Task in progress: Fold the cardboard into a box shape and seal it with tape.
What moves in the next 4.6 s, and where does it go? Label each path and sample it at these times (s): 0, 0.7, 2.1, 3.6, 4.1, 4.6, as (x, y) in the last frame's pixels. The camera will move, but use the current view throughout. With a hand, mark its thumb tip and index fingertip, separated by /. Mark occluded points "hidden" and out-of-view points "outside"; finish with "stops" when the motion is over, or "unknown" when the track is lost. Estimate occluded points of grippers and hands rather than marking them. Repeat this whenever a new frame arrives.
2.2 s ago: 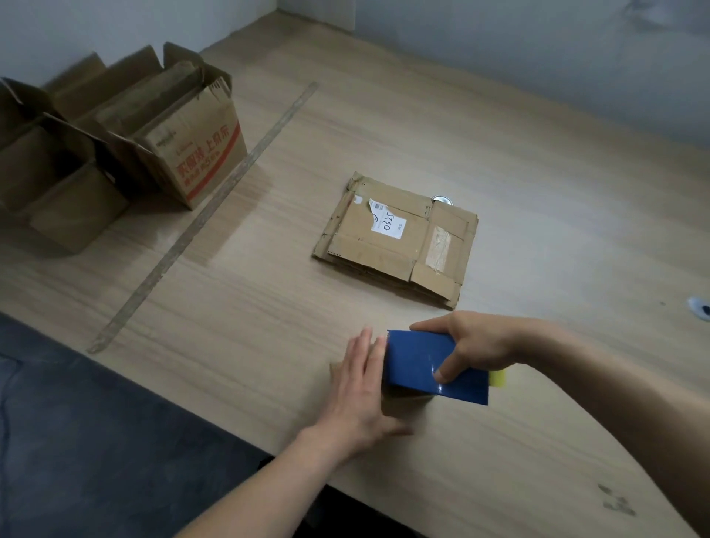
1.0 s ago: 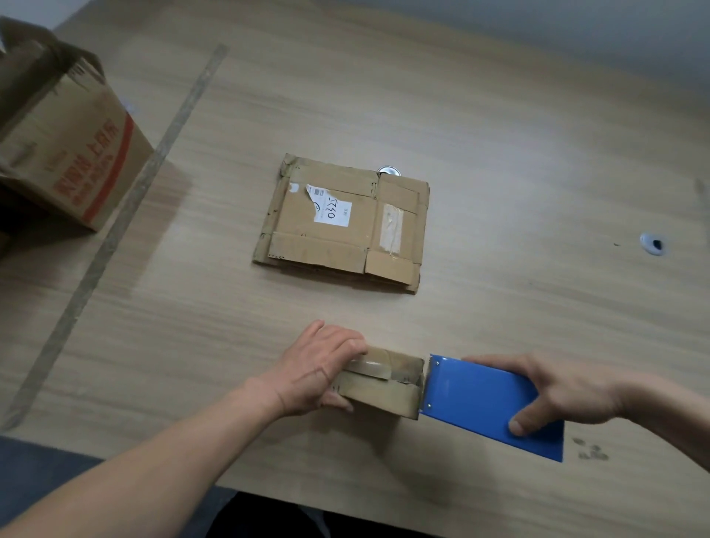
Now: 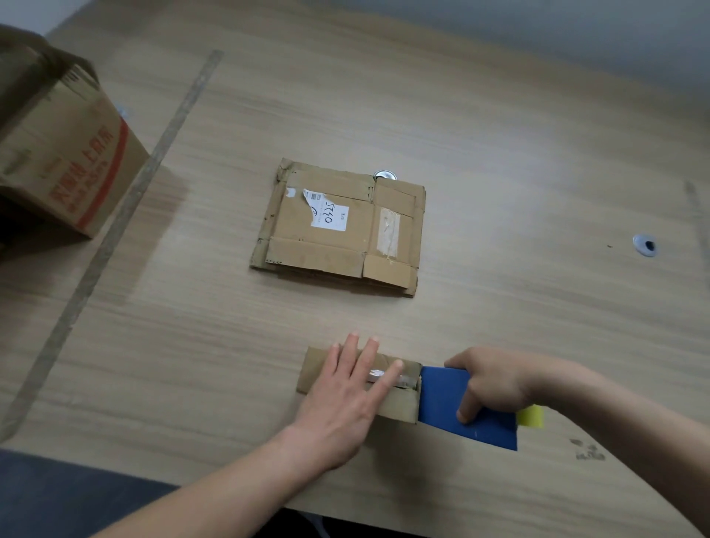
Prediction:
blue tape dispenser: (472, 407) (480, 388) (478, 388) (505, 516) (468, 485) (468, 474)
small brown cardboard box: (361, 386) (362, 397) (379, 406) stops
left hand: (358, 396)/(398, 352) (396, 433)/(402, 356) (416, 336)/(427, 340) (383, 323)/(386, 341) (377, 337)/(372, 361) (387, 354)/(361, 361)
right hand: (459, 420)/(454, 397) (469, 396)/(469, 360) (501, 417)/(459, 337) outside/(494, 460) (469, 512)/(459, 441) (461, 487)/(451, 427)

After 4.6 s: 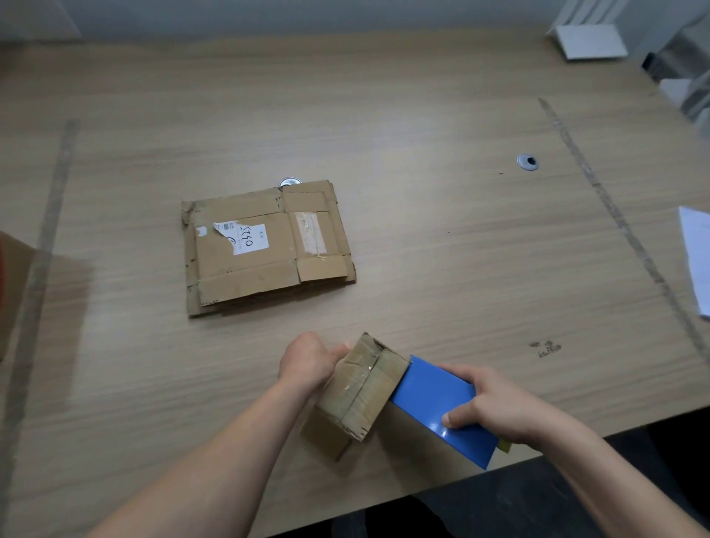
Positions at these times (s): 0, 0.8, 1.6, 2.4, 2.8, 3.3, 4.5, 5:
blue tape dispenser: (447, 410) (431, 391) (472, 364) (498, 348) (481, 362) (473, 377) (484, 377) (473, 377)
small brown cardboard box: (359, 390) (362, 400) (367, 367) (362, 364) (350, 366) stops
left hand: (349, 342)/(329, 358) (373, 445)/(387, 351) (392, 393)/(375, 324) (396, 390)/(373, 308) (387, 315)/(424, 321) (427, 356)/(443, 343) (303, 347)/(304, 362) (304, 354)/(303, 368)
right hand: (444, 425)/(422, 379) (426, 407)/(411, 380) (474, 379)/(456, 345) (507, 364)/(460, 318) (503, 383)/(429, 324) (501, 400)/(421, 336) (503, 392)/(447, 349) (485, 392)/(438, 354)

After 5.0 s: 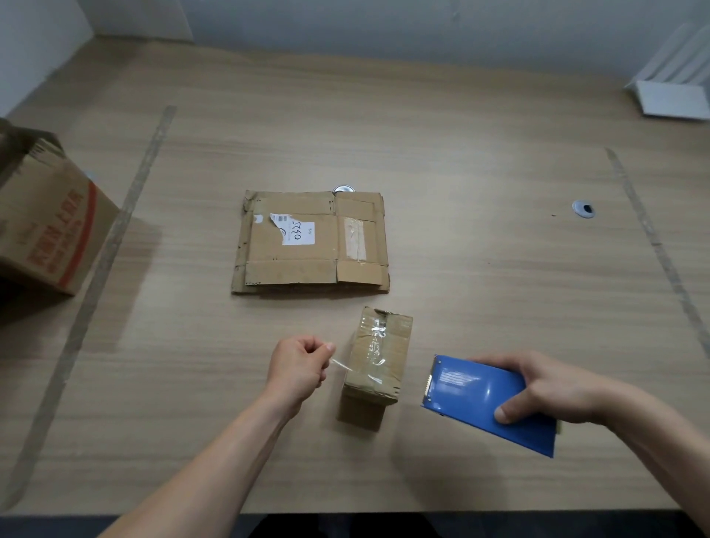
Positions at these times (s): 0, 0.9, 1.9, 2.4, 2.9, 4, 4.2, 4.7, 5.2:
blue tape dispenser: (490, 403) (458, 400) (445, 386) (449, 402) (517, 389) (578, 435) (551, 413) (534, 397) (530, 397)
small brown cardboard box: (377, 361) (377, 361) (378, 359) (377, 355) (372, 340) stops
left hand: (329, 347)/(326, 360) (337, 364)/(325, 363) (378, 410)/(388, 356) (397, 406)/(395, 345) (407, 330)/(417, 330) (496, 355)/(495, 367) (512, 344)/(504, 349) (505, 351)/(496, 329) (489, 324)/(485, 318)
right hand: (501, 420)/(459, 373) (451, 410)/(432, 376) (427, 394)/(422, 373) (445, 419)/(429, 385) (532, 415)/(485, 352) (585, 465)/(555, 393) (548, 435)/(543, 384) (528, 408)/(524, 380) (528, 401)/(525, 378)

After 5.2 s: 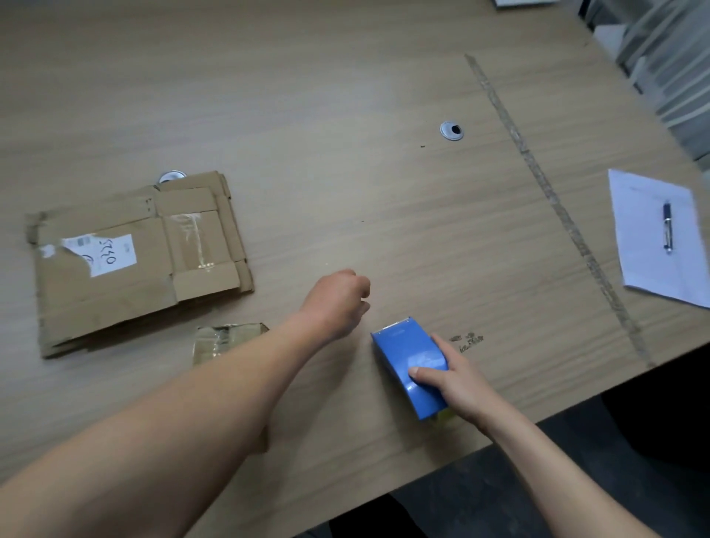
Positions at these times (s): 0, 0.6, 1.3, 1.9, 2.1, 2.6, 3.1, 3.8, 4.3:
small brown cardboard box: (229, 351) (229, 351) (242, 389) (245, 394) (249, 390) (197, 407) (195, 455) (206, 437) (169, 434)
left hand: (365, 296)/(363, 289) (156, 334)/(171, 346) (228, 391)/(216, 371) (231, 411)/(208, 372) (234, 408)/(212, 371) (98, 389)/(173, 385) (148, 513)/(139, 491) (184, 515)/(150, 465) (81, 510)/(107, 483)
right hand: (410, 373)/(412, 342) (328, 332)/(342, 335) (229, 349)/(279, 315) (220, 352)/(244, 354) (222, 350)/(243, 349) (234, 384)/(222, 388) (206, 439)/(196, 463) (201, 481)/(201, 413) (109, 485)/(164, 418)

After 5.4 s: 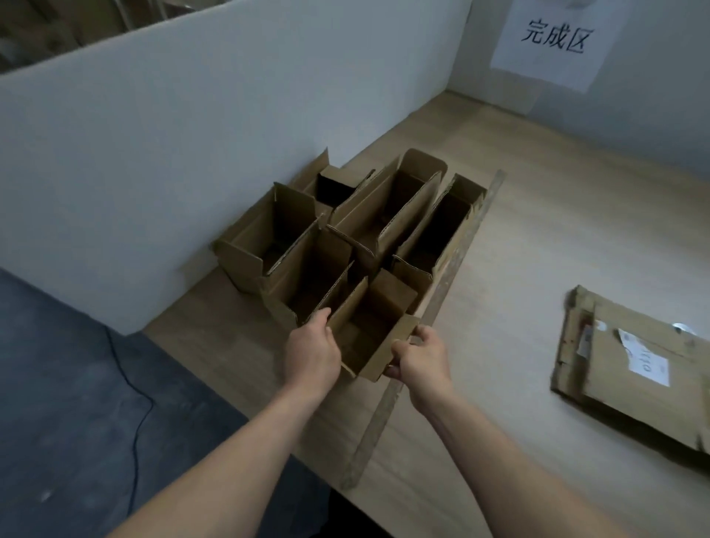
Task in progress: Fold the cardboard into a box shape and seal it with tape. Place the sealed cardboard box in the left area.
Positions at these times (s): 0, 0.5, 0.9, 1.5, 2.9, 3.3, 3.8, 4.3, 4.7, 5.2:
small brown cardboard box: (372, 327) (370, 315) (348, 318) stops
cardboard box with torn 0325 label: (655, 375) (655, 375) (655, 375) (661, 381) outside outside outside outside outside outside
left hand: (329, 325)/(330, 305) (345, 325)/(351, 323) (480, 348)/(486, 338) (620, 426)/(609, 362) outside outside outside outside outside outside
right hand: (395, 337)/(403, 320) (381, 325)/(394, 320) (500, 369)/(509, 359) (702, 469)/outside outside outside outside outside outside outside

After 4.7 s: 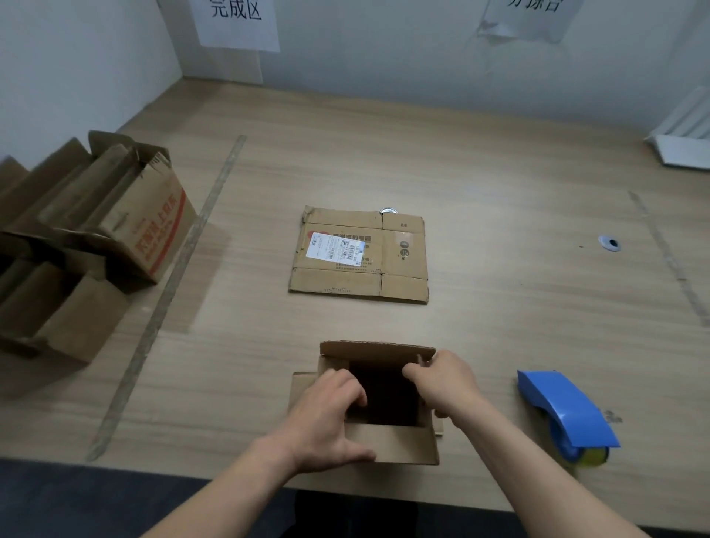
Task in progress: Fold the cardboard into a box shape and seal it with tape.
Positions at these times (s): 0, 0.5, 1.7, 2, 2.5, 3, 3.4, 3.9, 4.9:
blue tape dispenser: (568, 415) (568, 415) (568, 415) (568, 415) (564, 408) (565, 412) (569, 402) (520, 339) (438, 359)
cardboard box with torn 0325 label: (375, 404) (377, 392) (416, 380) (418, 383) (424, 384) (423, 381) (418, 380) (410, 378) (410, 378)
left hand: (378, 453)/(364, 405) (361, 450)/(344, 349) (402, 405)/(393, 366) (388, 432)/(386, 390) (406, 408)/(391, 383) (404, 399)/(394, 379) (391, 393)/(395, 383) (405, 310)/(418, 331) (376, 333)/(380, 352)
right hand: (409, 367)/(420, 379) (422, 404)/(430, 353) (440, 386)/(449, 375) (444, 385)/(451, 373) (549, 405)/(591, 392) (552, 410)/(566, 419) (558, 402)/(566, 405) (548, 368)/(507, 338) (453, 376)/(420, 347)

